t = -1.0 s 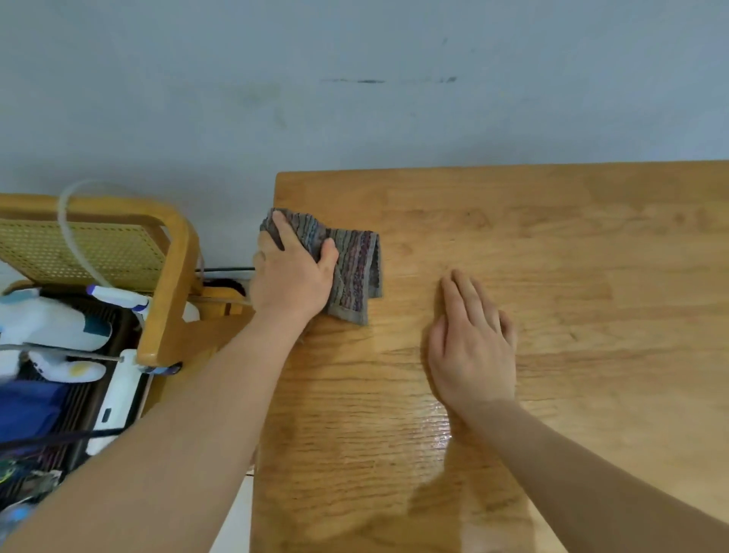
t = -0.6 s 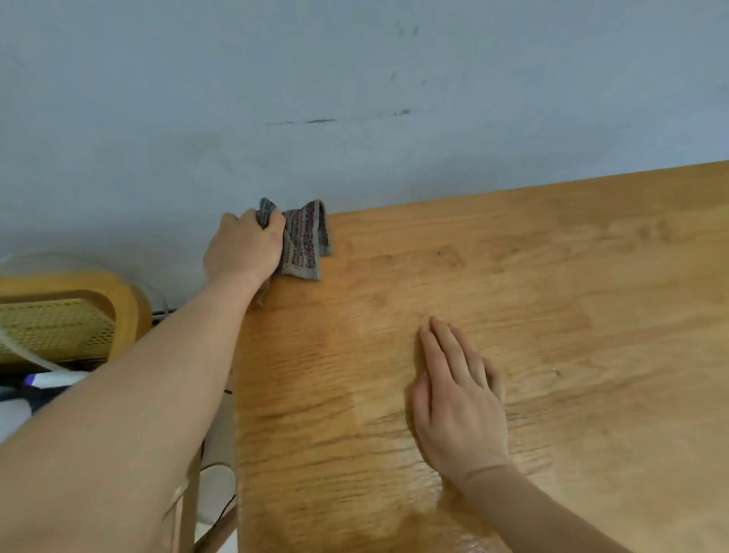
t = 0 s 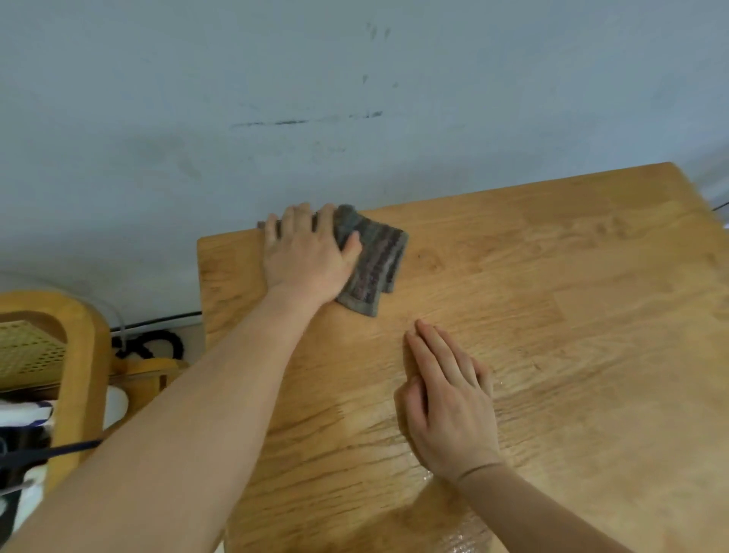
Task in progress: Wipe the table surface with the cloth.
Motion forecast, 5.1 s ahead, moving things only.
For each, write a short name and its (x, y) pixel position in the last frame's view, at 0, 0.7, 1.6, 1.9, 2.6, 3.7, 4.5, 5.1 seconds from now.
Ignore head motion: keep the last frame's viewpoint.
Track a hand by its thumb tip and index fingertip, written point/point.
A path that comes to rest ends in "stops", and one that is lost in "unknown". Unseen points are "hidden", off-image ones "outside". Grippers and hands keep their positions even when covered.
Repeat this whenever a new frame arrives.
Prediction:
striped gray cloth: (344, 253) (375, 290) (319, 228) (442, 209) (388, 221) (579, 188) (632, 185) (695, 223)
left hand: (352, 231)/(322, 207) (346, 279)/(333, 246) (317, 323)/(283, 287) (318, 320)/(282, 284) (402, 300)/(367, 260) (592, 259)/(559, 226) (656, 246)/(628, 209) (650, 247)/(622, 212)
right hand: (411, 377)/(409, 332) (419, 379)/(414, 354) (289, 226)/(294, 223) (413, 193)/(419, 206) (360, 218)/(363, 217) (564, 174)/(550, 180) (618, 184)/(599, 166) (711, 206)/(695, 221)

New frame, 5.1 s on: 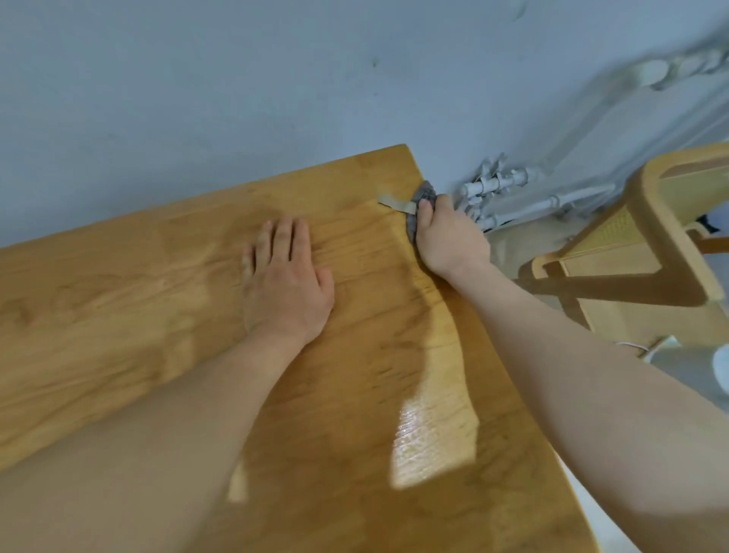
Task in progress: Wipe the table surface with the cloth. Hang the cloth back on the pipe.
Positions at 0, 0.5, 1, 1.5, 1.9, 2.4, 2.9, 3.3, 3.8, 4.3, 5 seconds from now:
striped gray cloth: (424, 219) (491, 369) (522, 512) outside outside outside outside outside outside outside (668, 66)
left hand: (316, 264)/(299, 221) (352, 321)/(346, 262) outside/(507, 501) outside outside/(491, 541) outside (712, 427)/(722, 416) outside outside outside (647, 82)/(615, 71)
right hand: (425, 198)/(433, 214) (494, 370)/(507, 325) outside/(492, 512) outside outside outside outside outside outside outside outside/(724, 52)

